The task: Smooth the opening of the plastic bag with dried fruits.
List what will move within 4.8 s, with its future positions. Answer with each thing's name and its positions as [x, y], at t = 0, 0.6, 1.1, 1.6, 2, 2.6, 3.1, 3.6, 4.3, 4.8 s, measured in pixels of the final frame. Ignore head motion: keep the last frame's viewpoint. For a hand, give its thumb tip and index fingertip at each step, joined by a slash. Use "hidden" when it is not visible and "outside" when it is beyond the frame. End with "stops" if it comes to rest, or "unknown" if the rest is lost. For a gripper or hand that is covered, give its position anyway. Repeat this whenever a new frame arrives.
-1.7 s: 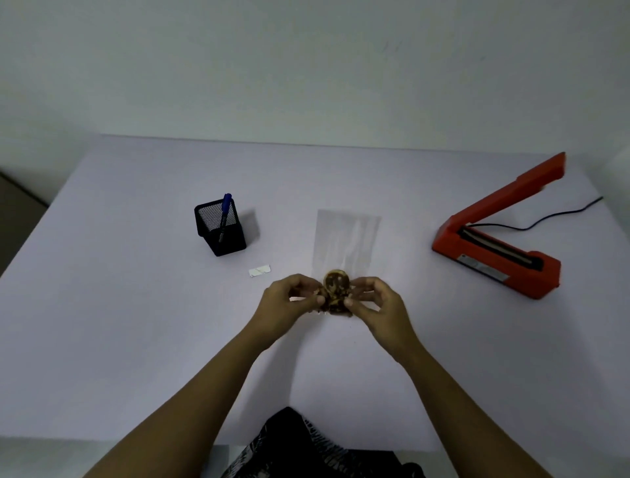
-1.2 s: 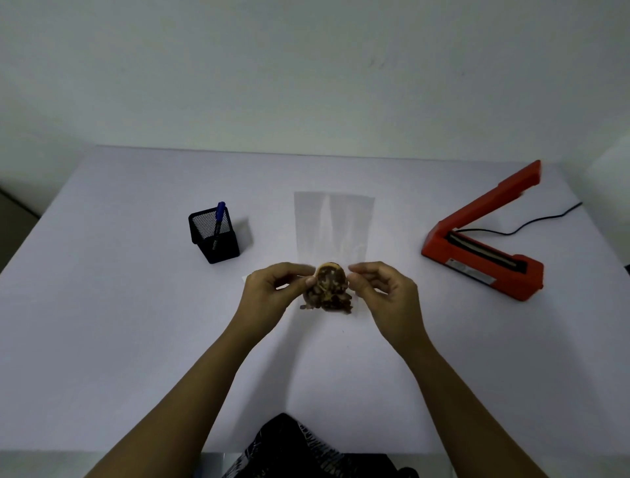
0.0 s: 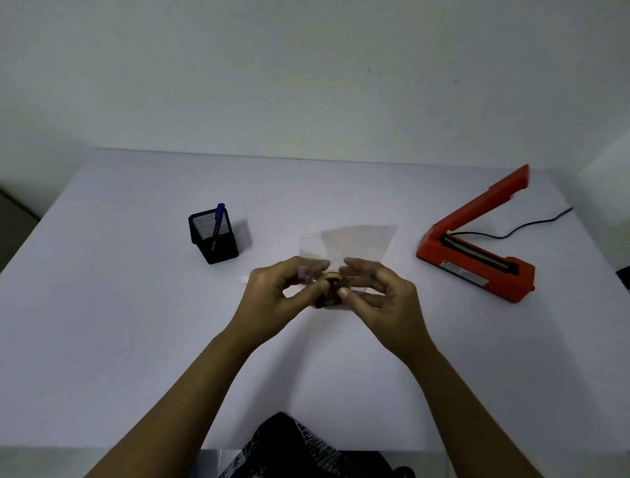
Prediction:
clear plastic bag of dried fruit: [337, 273] [332, 284] [327, 300] [327, 337] stops
left hand: [323, 279]/[327, 266] [321, 278]/[330, 268] [318, 282]/[329, 270] [314, 324]/[318, 320] [320, 327]/[307, 306] [317, 328]/[319, 323] [319, 328]/[321, 326] [318, 328]/[318, 307] [320, 327]/[321, 323] [318, 328]/[321, 303]
right hand: [342, 293]/[344, 267] [343, 277]/[341, 267] [343, 283]/[337, 270] [338, 326]/[335, 316] [337, 329]/[352, 305] [338, 331]/[334, 326] [338, 323]/[330, 321] [339, 325]/[336, 310] [339, 326]/[335, 318] [339, 324]/[337, 302]

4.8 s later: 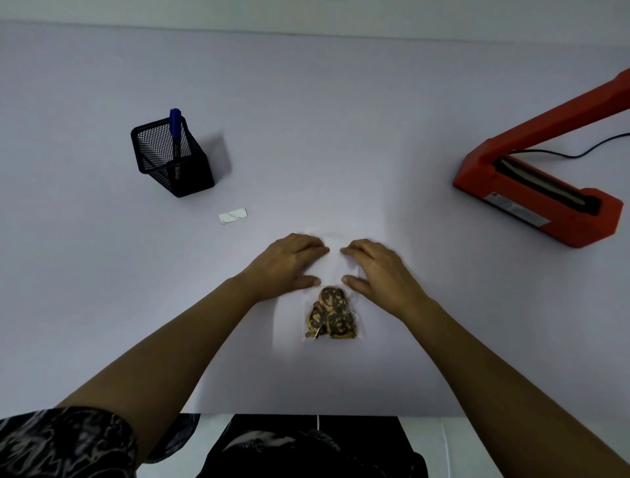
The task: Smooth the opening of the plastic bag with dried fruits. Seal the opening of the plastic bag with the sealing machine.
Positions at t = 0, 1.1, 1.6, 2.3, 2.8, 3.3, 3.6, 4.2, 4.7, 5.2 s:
red heat sealing machine: [538, 196] [538, 196] [538, 196] [538, 196] [538, 196] [538, 196] [538, 196] [535, 224] [528, 235] [528, 235]
left hand: [317, 280]/[322, 248] [317, 278]/[316, 262] [317, 275]/[316, 242] [314, 275]/[316, 231] [318, 251]/[317, 232] [383, 204]/[393, 177] [467, 187]/[463, 154] [464, 218]/[475, 183] [435, 223]/[436, 184] [323, 265]/[295, 242]
right hand: [345, 276]/[343, 248] [345, 272]/[339, 250] [344, 269]/[343, 235] [355, 266]/[348, 234] [347, 264]/[345, 231] [436, 227]/[461, 194] [563, 240]/outside [550, 276]/[608, 260] [546, 294]/[579, 289] [371, 258]/[380, 263]

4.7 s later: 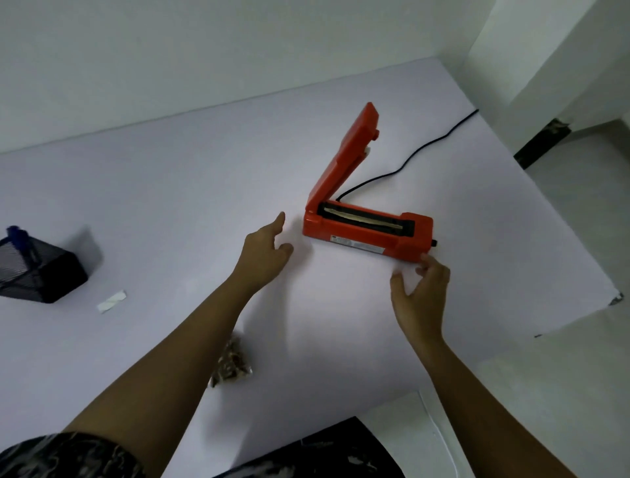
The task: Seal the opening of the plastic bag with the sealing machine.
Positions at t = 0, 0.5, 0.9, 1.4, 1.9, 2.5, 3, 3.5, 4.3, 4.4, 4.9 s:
clear plastic bag of dried fruit: [231, 359] [231, 359] [216, 334] [262, 310] [345, 286] [356, 268] stops
left hand: [280, 246]/[273, 213] [201, 317]/[172, 305] [201, 317]/[179, 305] [254, 296]/[256, 289] [333, 267]/[341, 266] [342, 253]/[352, 260] [343, 246]/[354, 255] [344, 244]/[352, 253] [342, 244]/[349, 253] stops
right hand: [388, 272]/[411, 258] [240, 295]/[258, 295] [219, 304]/[219, 303] [283, 287]/[283, 285] [368, 263]/[364, 260] [379, 250]/[375, 250] [379, 243]/[374, 248] [427, 111]/[428, 86] [430, 196]/[423, 180] [430, 210]/[424, 191] [420, 222]/[416, 202]

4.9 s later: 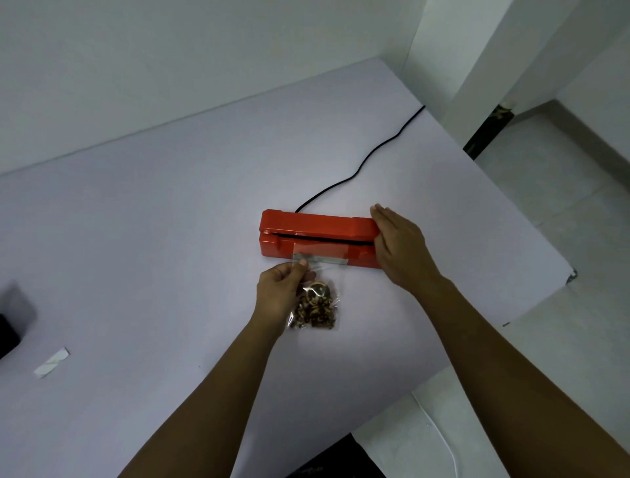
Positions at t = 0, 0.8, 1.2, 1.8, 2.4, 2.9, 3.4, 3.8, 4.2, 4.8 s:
clear plastic bag of dried fruit: [318, 285] [319, 286] [319, 288] [318, 288] [318, 287] [317, 286] [320, 282] [319, 282] [320, 281] [327, 275]
left hand: [302, 261]/[311, 267] [303, 262]/[311, 269] [305, 264]/[312, 272] [304, 264]/[311, 273] [303, 263]/[312, 272] [303, 262]/[311, 270] [306, 261]/[313, 268] [305, 261]/[312, 271] [305, 257]/[314, 265] [304, 243]/[304, 246]
right hand: [378, 231]/[373, 209] [366, 224]/[373, 196] [366, 225]/[372, 198] [365, 225]/[371, 198] [365, 224]/[371, 197] [362, 224]/[367, 191] [340, 180]/[351, 140] [217, 147]/[209, 98] [350, 170]/[351, 153] [362, 263]/[382, 214]

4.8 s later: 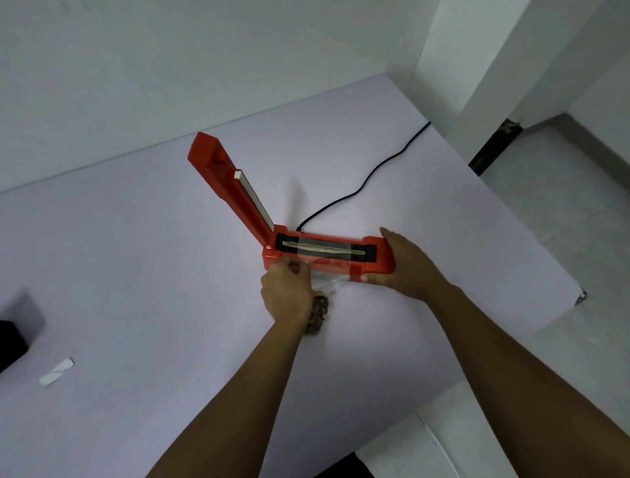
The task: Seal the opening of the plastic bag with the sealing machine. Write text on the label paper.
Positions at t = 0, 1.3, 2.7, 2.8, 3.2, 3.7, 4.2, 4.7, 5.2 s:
clear plastic bag of dried fruit: [324, 291] [332, 289] [348, 264] [360, 267] [331, 290] [226, 329] [148, 403] [164, 389] [126, 419]
red heat sealing machine: [329, 254] [329, 254] [327, 253] [326, 252] [327, 251] [341, 243] stops
left hand: [301, 259]/[301, 261] [318, 259]/[316, 261] [350, 270]/[341, 268] [354, 265]/[346, 262] [314, 258]/[318, 260] [204, 307]/[210, 312] [124, 374]/[141, 380] [138, 366]/[139, 363] [95, 372]/[93, 360]
right hand: [359, 280]/[381, 229] [361, 278]/[382, 229] [361, 277]/[382, 230] [360, 278]/[383, 230] [359, 278]/[386, 226] [272, 307]/[268, 299] [172, 373]/[169, 374] [181, 362]/[191, 346] [171, 337]/[178, 326]

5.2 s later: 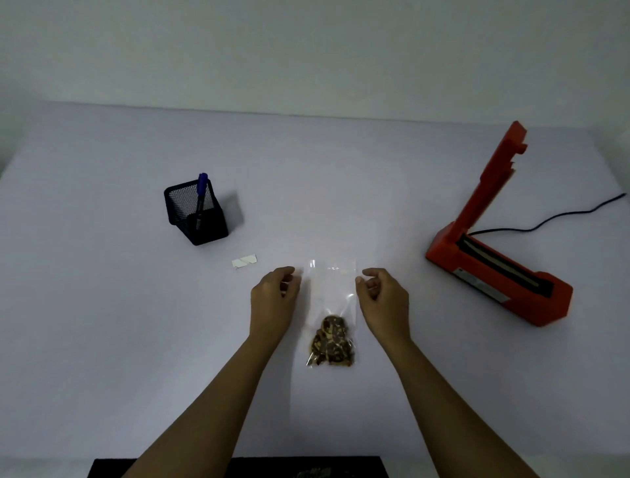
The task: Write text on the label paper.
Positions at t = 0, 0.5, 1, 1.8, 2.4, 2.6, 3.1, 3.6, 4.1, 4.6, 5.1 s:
blue marker pen: [201, 199] [201, 199] [198, 194] [247, 171] [267, 191] [261, 202] [280, 194] [283, 223] [281, 245] [271, 257] [269, 255]
small blue marker cap: hidden hidden hidden [211, 198] [194, 250] [189, 266] [178, 299] [172, 299] stops
left hand: [296, 276]/[291, 266] [152, 211]/[152, 210] [164, 203]/[180, 212] [208, 197]/[208, 196] [239, 218]/[239, 238] [231, 224]/[248, 245] [170, 299]/[176, 306] [166, 301]/[156, 289] [232, 267]/[229, 256] [236, 271]/[235, 271] [236, 269]/[232, 262]
right hand: [359, 277]/[363, 272] [222, 185]/[222, 180] [185, 174]/[192, 179] [242, 140]/[233, 168] [256, 191]/[249, 217] [252, 201]/[246, 225] [262, 189]/[251, 208] [246, 222]/[248, 223] [247, 236]/[248, 243] [237, 243]/[242, 250] [236, 247]/[238, 253]

